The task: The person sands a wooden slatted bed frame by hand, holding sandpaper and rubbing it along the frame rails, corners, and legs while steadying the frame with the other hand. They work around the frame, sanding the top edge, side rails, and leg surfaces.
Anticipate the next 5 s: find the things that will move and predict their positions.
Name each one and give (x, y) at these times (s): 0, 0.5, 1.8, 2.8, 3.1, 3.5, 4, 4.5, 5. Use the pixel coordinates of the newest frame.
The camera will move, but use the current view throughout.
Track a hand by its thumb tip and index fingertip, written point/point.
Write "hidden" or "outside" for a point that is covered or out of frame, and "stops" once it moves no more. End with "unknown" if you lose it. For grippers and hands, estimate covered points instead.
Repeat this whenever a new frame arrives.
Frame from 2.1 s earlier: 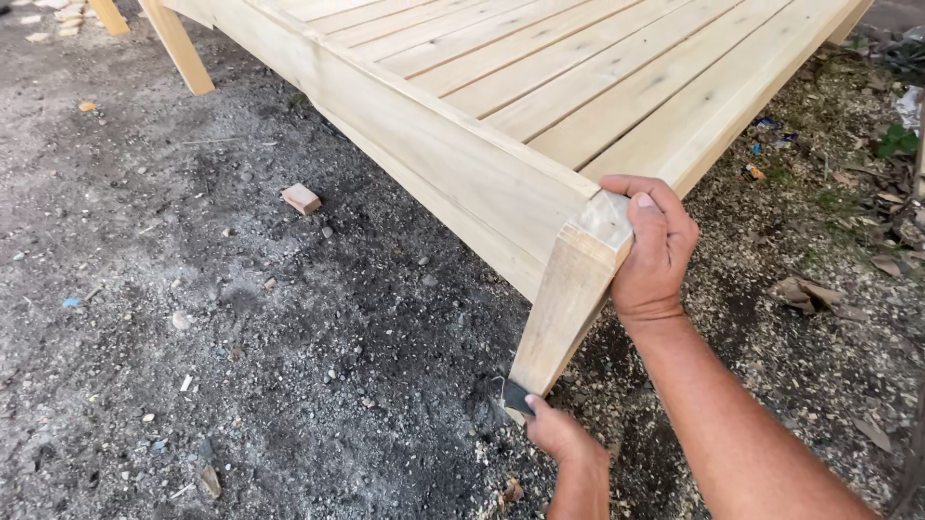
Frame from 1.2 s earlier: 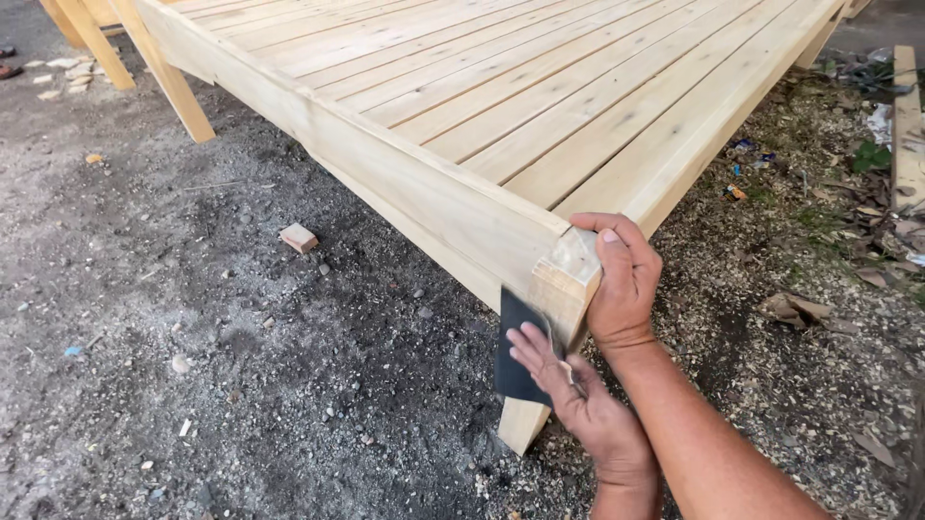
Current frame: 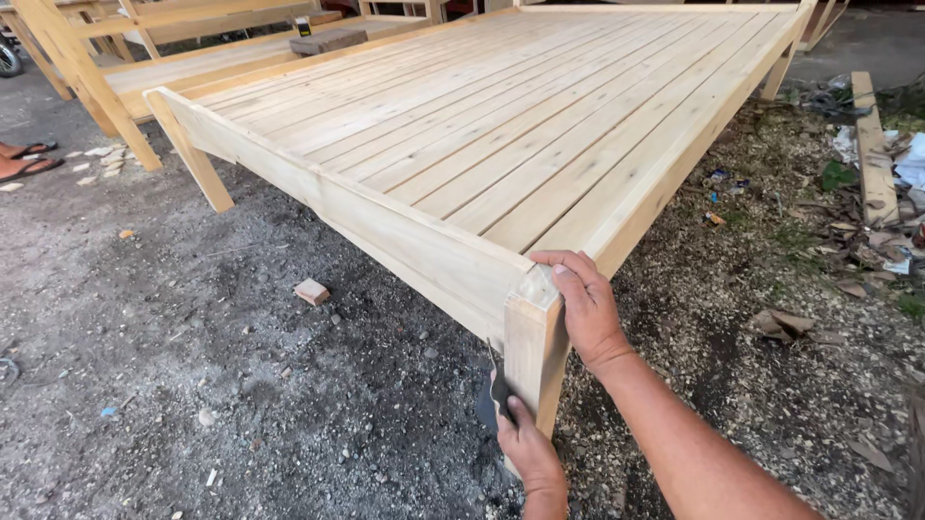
black sandpaper sheet: (493, 393) (531, 374) (535, 371) (518, 422) (502, 477) (491, 441) (500, 296) (498, 269) (479, 264)
left hand: (507, 365)/(484, 338) (579, 371)/(540, 317) (585, 331)/(506, 328) (535, 396)/(481, 407) (495, 442)/(519, 442) (492, 415)/(513, 415) (564, 304)/(527, 265) (540, 264)/(527, 238) (508, 269)/(508, 250)
right hand: (560, 272)/(537, 263) (558, 269)/(532, 265) (571, 242)/(519, 256) (555, 258)/(521, 257) (553, 262)/(522, 260) (551, 264)/(523, 262) (556, 268)/(531, 270) (578, 232)/(573, 216) (564, 257)/(572, 214)

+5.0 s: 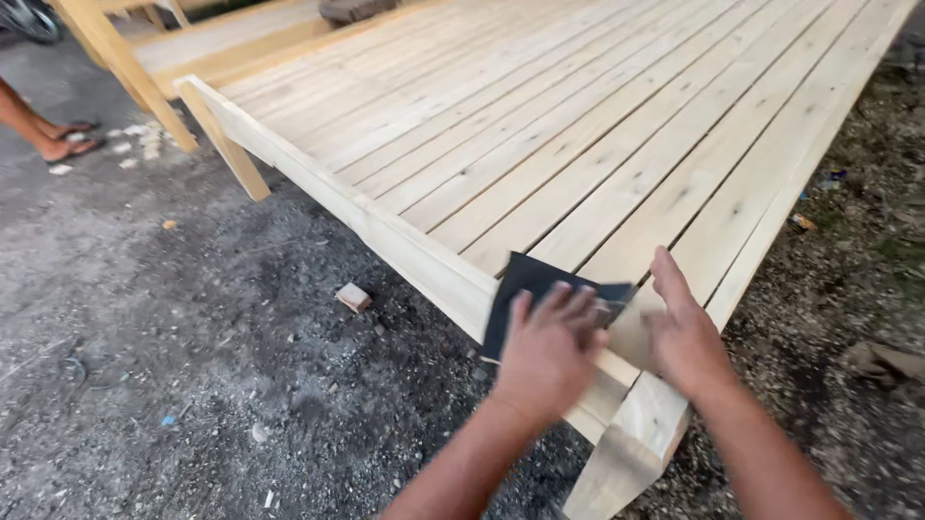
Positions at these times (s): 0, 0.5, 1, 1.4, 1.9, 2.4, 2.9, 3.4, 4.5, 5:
black sandpaper sheet: (543, 305) (564, 348) (571, 380) (538, 360) (563, 383) (518, 357) (497, 337) (444, 299) (448, 353) (462, 366)
left hand: (579, 315)/(576, 289) (597, 366)/(596, 339) (599, 409)/(604, 365) (575, 384)/(559, 397) (602, 405)/(577, 425) (541, 376)/(559, 367) (522, 370)/(520, 327) (472, 317)/(471, 283) (434, 357)/(452, 368) (460, 356)/(492, 350)
right hand: (645, 304)/(655, 248) (662, 389)/(681, 341) (660, 411)/(665, 388) (674, 422)/(670, 405) (683, 452)/(683, 413) (685, 469)/(680, 433) (684, 462)/(689, 413) (548, 351)/(541, 333) (543, 352)/(535, 324) (499, 312)/(496, 291)

